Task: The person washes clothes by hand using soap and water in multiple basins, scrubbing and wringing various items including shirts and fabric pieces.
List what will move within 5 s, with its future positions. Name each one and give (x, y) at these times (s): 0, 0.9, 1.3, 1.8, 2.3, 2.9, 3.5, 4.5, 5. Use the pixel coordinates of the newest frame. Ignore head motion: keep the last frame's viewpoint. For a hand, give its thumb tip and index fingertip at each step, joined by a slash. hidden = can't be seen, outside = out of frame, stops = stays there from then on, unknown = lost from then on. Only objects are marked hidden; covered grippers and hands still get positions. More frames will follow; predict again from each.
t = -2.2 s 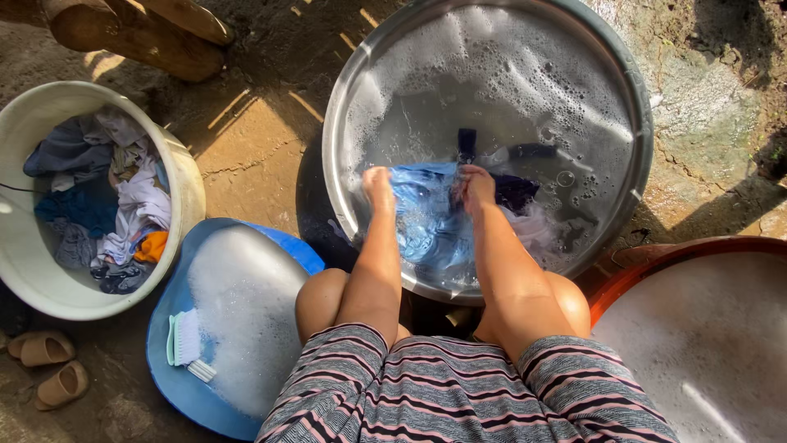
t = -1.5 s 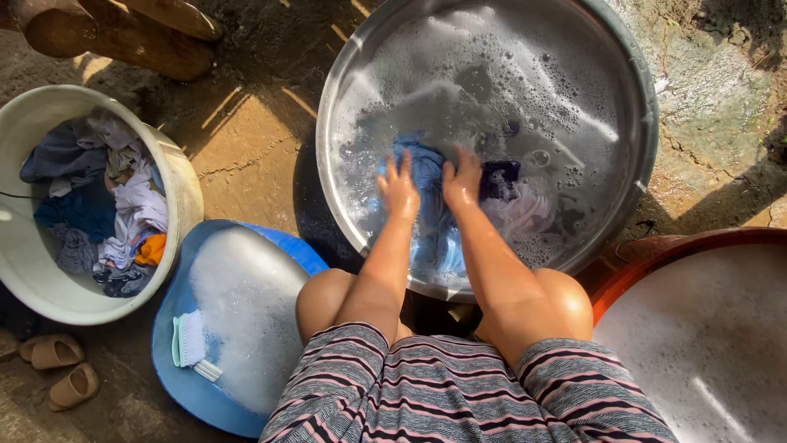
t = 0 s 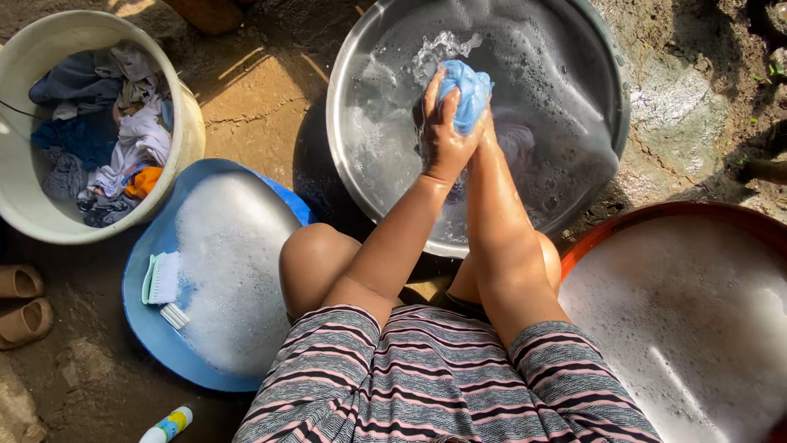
light blue garment: (465, 94) (493, 169) (455, 171) (479, 91) (444, 68) (432, 86) (431, 100) (262, 173) (203, 175)
left hand: (483, 118)/(459, 91) (423, 202)/(419, 174) (460, 159)/(453, 147) (452, 139)/(434, 92) (430, 68)/(424, 52) (405, 64)/(409, 61) (439, 77)/(442, 73) (255, 170)/(262, 168) (198, 186)/(205, 184)
right hand: (478, 74)/(459, 67) (445, 208)/(458, 180) (431, 207)/(430, 194) (500, 74)/(475, 70) (488, 96)/(446, 84) (467, 53)/(461, 51) (436, 66)/(416, 76) (286, 137)/(295, 153) (223, 147)/(234, 147)

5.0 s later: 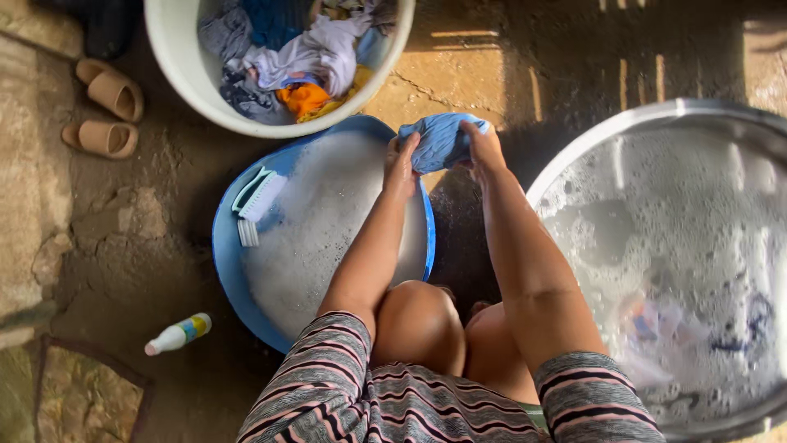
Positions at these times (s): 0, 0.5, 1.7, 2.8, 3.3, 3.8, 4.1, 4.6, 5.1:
light blue garment: (440, 141) (335, 89) (495, 93) stops
white printed shirt with navy trim: (664, 332) (664, 332) (664, 332) (693, 326) (605, 283) (578, 265) (610, 273) (607, 259) (660, 310)
left hand: (413, 138)/(412, 135) (323, 115)/(302, 113) (504, 203)/(522, 170) (657, 324)/(687, 307) (561, 222)/(559, 197) (565, 227)/(552, 209) (593, 270)/(597, 259) (550, 251)/(574, 232) (665, 317)/(660, 306)
right hand: (462, 122)/(462, 124) (357, 86)/(364, 70) (502, 197)/(537, 165) (659, 288)/(653, 262) (623, 300)/(621, 306) (574, 265)/(575, 269) (582, 262)/(567, 257) (550, 271)/(572, 259) (605, 281)/(598, 266)

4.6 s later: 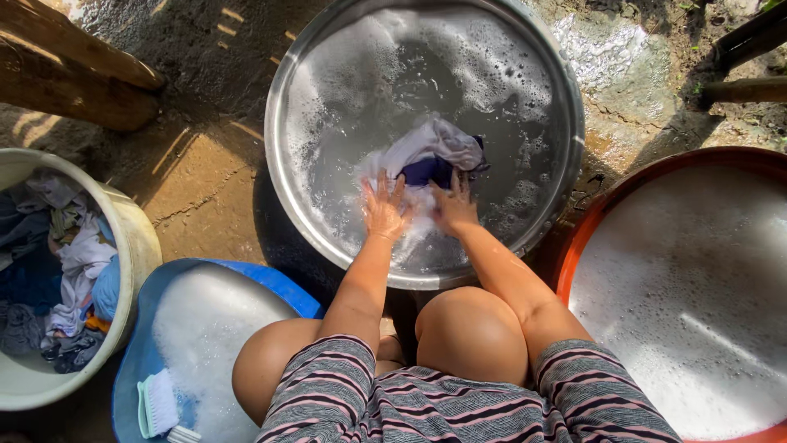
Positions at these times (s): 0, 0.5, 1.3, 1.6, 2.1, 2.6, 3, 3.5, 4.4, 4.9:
white printed shirt with navy trim: (424, 166) (463, 169) (446, 191) (428, 223) (422, 224) (433, 215) (442, 220) (448, 235) (458, 159) (433, 207)
left hand: (411, 206)/(398, 175) (471, 170)/(453, 171) (433, 184)/(429, 164) (386, 179)/(361, 177) (387, 166)/(378, 175) (388, 185)/(362, 184) (433, 166)/(423, 172) (404, 197)/(395, 193) (454, 158)/(439, 110) (400, 187)/(384, 163)
right hand: (434, 215)/(432, 184) (464, 167)/(450, 162) (437, 224)/(453, 185) (467, 181)/(469, 180) (444, 181)/(444, 189) (465, 180)/(476, 168) (442, 183)/(435, 180) (451, 198)/(446, 170) (510, 114)/(500, 103) (417, 234)/(424, 184)

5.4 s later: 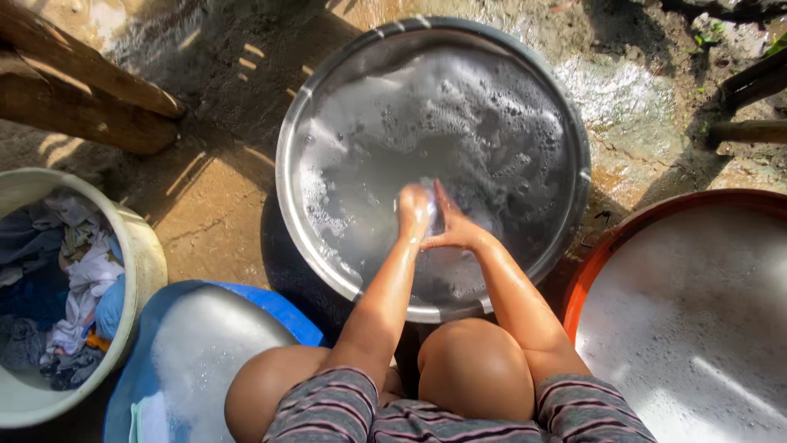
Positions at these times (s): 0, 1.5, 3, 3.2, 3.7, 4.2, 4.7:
white printed shirt with navy trim: (428, 209) (461, 147) (476, 168) (456, 161) (311, 221) outside outside
left hand: (421, 187)/(422, 187) (417, 202)/(425, 154) (463, 200)/(466, 162) (447, 169)/(441, 142) (260, 216)/(251, 220) outside outside
right hand: (425, 241)/(440, 185) (510, 124)/(477, 95) (468, 120)/(447, 131) (447, 139)/(426, 149) (329, 165)/(310, 191) (158, 346)/(160, 389) outside

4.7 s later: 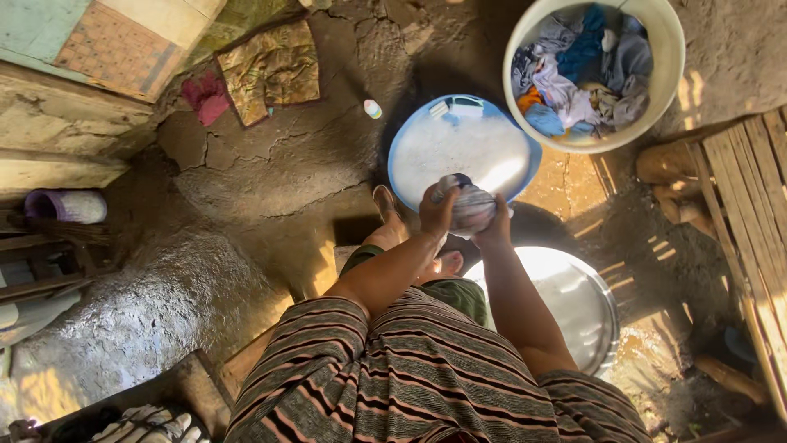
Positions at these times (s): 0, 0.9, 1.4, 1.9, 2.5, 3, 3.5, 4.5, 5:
light blue garment: (544, 119) (544, 119) (544, 119) (544, 119) (544, 119) (544, 119) (544, 119) (539, 90) (559, 17)
white printed shirt with navy trim: (467, 207) outside outside outside (576, 25) (570, 65) (552, 68) (547, 59) (566, 34)
left hand: (454, 189)/(444, 184) outside outside outside (561, 18)/(565, 23) (562, 60)/(573, 47) (543, 60)/(542, 53) (526, 81)/(532, 81) (560, 39)/(558, 58)
right hand: (498, 196)/(474, 190) outside/(331, 7) outside outside (576, 59)/(571, 67) (570, 75)/(575, 95) (529, 72)/(538, 73) (510, 119)/(519, 125) (547, 55)/(557, 53)

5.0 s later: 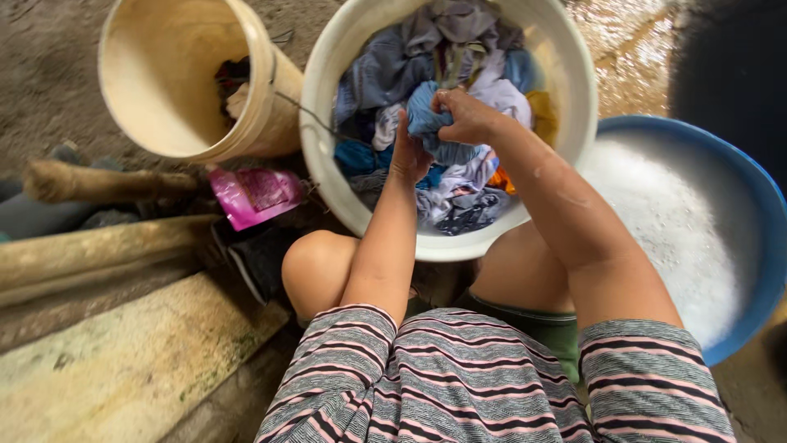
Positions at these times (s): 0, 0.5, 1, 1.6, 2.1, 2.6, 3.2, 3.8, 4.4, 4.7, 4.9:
light blue garment: (437, 123) (381, 170) (402, 153) (375, 140) (375, 156) (378, 124) stops
pale lavender garment: (492, 111) (492, 111) (492, 111) (492, 111) (492, 111) (490, 110) (509, 129) (510, 109) (446, 154) (500, 153) (476, 161)
left hand: (404, 114)/(436, 110) (402, 161)/(381, 152) (395, 145)/(369, 135) (350, 106)/(346, 108) (327, 96)/(344, 93) (440, 169)/(423, 153) (454, 175)/(450, 163) (508, 121)/(509, 119) (416, 140)/(405, 138) (448, 191)/(449, 172) (446, 202)/(449, 185)
right hand: (441, 134)/(437, 113) (399, 174)/(400, 152) (407, 173)/(425, 132) (377, 138)/(379, 124) (375, 117)/(376, 121) (451, 176)/(483, 146) (459, 190)/(465, 178) (508, 93)/(497, 94) (454, 152)/(467, 146) (460, 189)/(468, 159) (448, 197)/(462, 166)

